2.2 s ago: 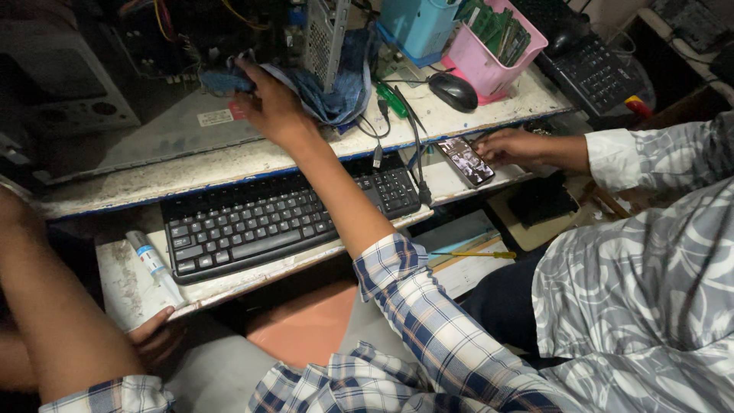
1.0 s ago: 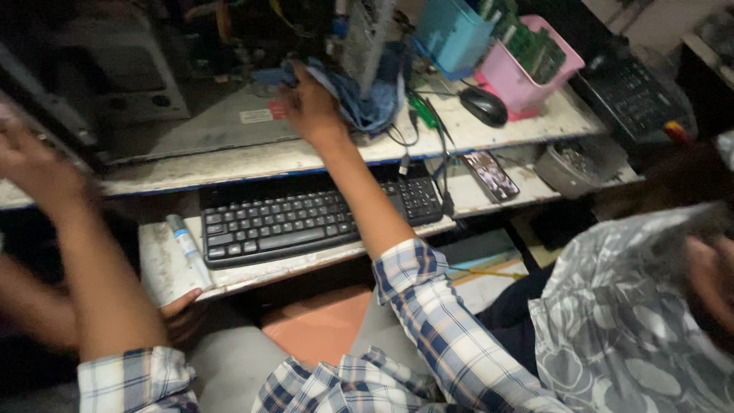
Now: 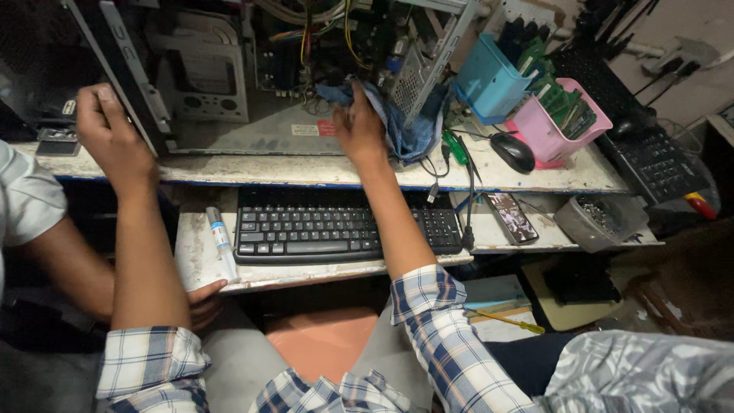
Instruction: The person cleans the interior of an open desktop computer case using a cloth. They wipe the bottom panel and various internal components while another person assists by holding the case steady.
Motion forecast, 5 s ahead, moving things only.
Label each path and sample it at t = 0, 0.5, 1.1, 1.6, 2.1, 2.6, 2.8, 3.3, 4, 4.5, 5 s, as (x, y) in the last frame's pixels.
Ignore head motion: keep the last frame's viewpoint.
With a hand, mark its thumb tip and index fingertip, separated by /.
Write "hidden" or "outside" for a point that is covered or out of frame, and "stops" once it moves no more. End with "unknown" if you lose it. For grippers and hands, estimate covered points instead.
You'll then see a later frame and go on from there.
blue cloth: (400, 128) (399, 131) (399, 131) (399, 130) (399, 131) (402, 132) (403, 132) (403, 131) (385, 140) (420, 145) (456, 136)
left hand: (104, 91)/(124, 104) (104, 91)/(122, 104) (103, 86)/(116, 97) (99, 85)/(114, 94) (101, 85)/(115, 95) (102, 84)/(115, 94) (100, 84)/(115, 93) (99, 84)/(114, 93) (93, 85)/(107, 87) (228, 138)/(213, 132) (249, 154)/(236, 134)
right hand: (337, 108)/(353, 80) (329, 122)/(334, 89) (325, 123)/(333, 89) (325, 118)/(342, 85) (327, 119)/(337, 86) (329, 120)/(330, 105) (325, 118)/(328, 110) (316, 122)/(332, 120) (321, 159)/(322, 134) (366, 156)/(374, 172) (423, 125)/(440, 111)

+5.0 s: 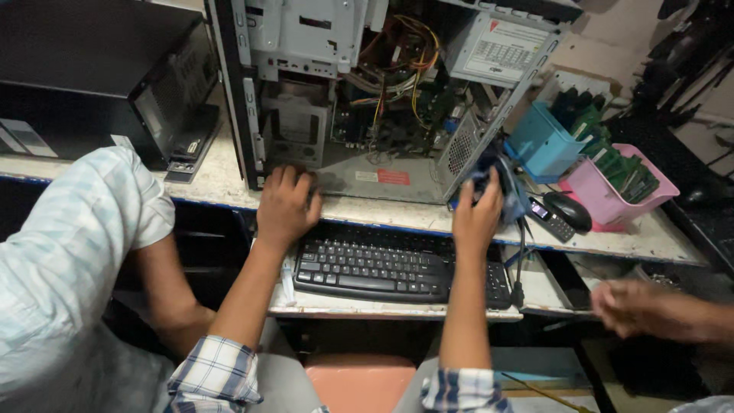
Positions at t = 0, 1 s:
left hand: (318, 194)/(310, 177) (325, 170)/(312, 142)
right hand: (473, 180)/(489, 169) (450, 178)/(461, 165)

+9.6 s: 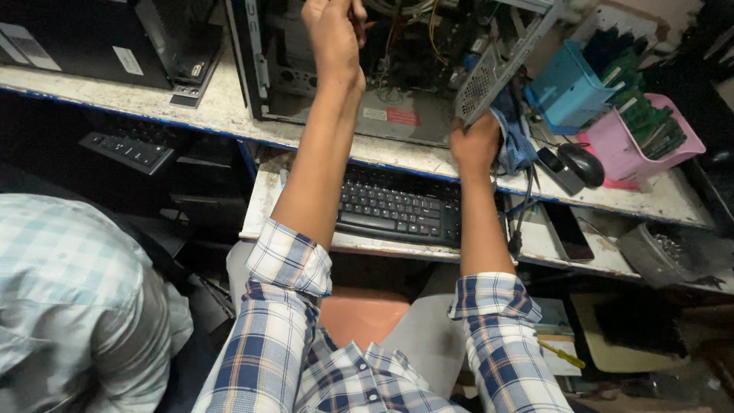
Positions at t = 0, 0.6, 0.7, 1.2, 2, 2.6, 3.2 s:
left hand: outside/(355, 11) outside outside outside outside outside outside

